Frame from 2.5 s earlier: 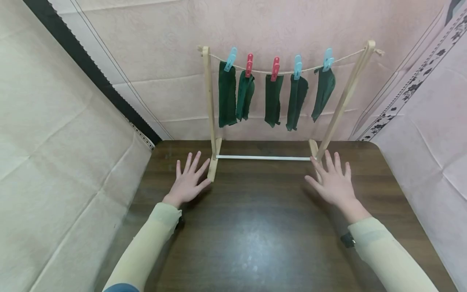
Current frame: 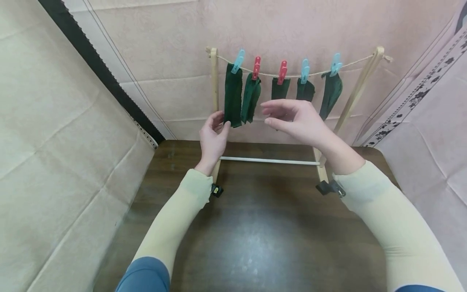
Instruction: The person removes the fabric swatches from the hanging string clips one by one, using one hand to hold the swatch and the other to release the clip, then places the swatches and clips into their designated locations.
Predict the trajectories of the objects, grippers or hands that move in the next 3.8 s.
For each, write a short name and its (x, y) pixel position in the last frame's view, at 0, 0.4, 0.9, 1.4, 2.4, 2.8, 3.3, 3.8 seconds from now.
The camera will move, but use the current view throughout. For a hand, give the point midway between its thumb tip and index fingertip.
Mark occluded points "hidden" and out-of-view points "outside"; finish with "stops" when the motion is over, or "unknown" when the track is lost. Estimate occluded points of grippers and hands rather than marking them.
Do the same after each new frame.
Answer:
right hand: (263, 115) (256, 104) (248, 88) (245, 66) (241, 52) (241, 50) (236, 53) (239, 55)

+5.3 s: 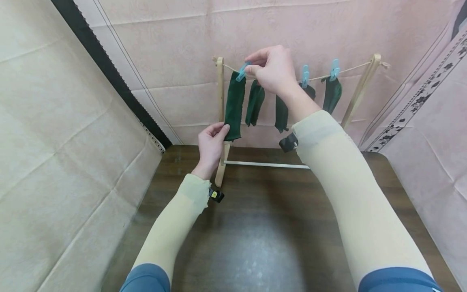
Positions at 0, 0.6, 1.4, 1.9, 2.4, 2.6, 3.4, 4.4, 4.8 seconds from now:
dark green fabric swatch: (234, 107) (235, 108) (232, 135) (232, 135) (233, 139) (233, 141) (235, 150) (237, 164) (239, 167)
light blue clothespin: (242, 72) (242, 72) (244, 59) (246, 58) (252, 63) (255, 70) (263, 119) (277, 158) (279, 165)
left hand: (226, 124) (226, 124) (226, 126) (227, 127) (227, 130) (227, 132) (230, 142) (233, 156) (234, 158)
right hand: (244, 63) (246, 62) (248, 51) (250, 51) (258, 58) (262, 65) (269, 117) (281, 157) (283, 164)

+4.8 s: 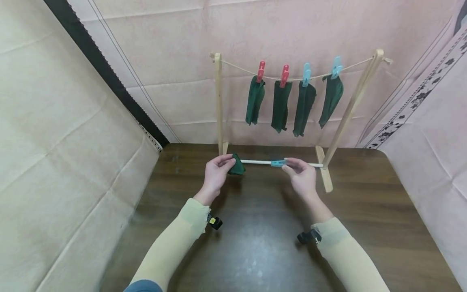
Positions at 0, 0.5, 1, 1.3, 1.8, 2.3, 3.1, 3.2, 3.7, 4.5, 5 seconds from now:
dark green fabric swatch: (238, 165) (242, 163) (235, 172) (231, 177) (228, 181) (229, 183) (228, 187) stops
light blue clothespin: (279, 164) (280, 167) (279, 168) (278, 169) (281, 172) (281, 173) (282, 179) (283, 179) (287, 179) (294, 181) (297, 180)
left hand: (233, 157) (236, 155) (227, 169) (224, 175) (221, 183) (221, 185) (217, 193) (218, 193) (217, 196) (215, 195) (213, 192)
right hand: (283, 163) (283, 167) (282, 167) (282, 168) (284, 170) (284, 171) (283, 177) (284, 177) (290, 178) (297, 179) (300, 180)

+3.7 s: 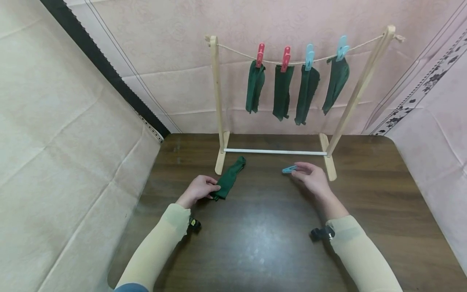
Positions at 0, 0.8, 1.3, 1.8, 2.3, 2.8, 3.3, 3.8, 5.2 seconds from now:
light blue clothespin: (290, 170) (297, 171) stops
left hand: (218, 187) (216, 186) (214, 183) (214, 182) (214, 182) (214, 181) (213, 180) (213, 176) (216, 158)
right hand: (292, 168) (299, 170) (303, 170) (303, 171) (304, 171) (306, 170) (307, 169) (309, 170) (305, 159)

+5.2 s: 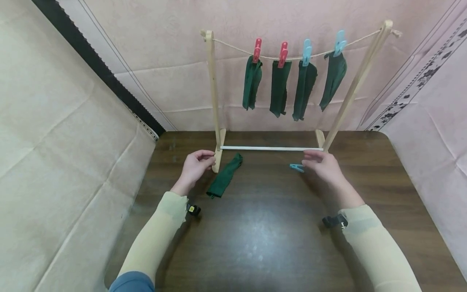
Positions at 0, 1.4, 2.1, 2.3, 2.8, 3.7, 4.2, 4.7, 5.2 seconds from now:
left hand: (213, 156) (232, 140) (237, 120) (237, 116) (236, 108) (242, 95) (242, 105) (242, 111) (240, 112)
right hand: (302, 156) (288, 143) (279, 132) (277, 131) (272, 124) (265, 104) (265, 88) (262, 76) (265, 42)

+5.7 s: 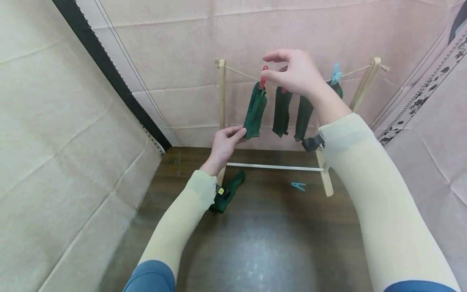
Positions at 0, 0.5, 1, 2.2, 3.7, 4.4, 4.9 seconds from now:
dark green fabric swatch: (255, 110) (255, 111) (255, 110) (253, 110) (246, 138) (250, 137) (250, 141)
red clothespin: (263, 78) (264, 78) (263, 78) (264, 79) (267, 72) (268, 70) (271, 75)
right hand: (261, 64) (262, 68) (261, 71) (263, 70) (269, 61) (270, 58) (274, 65)

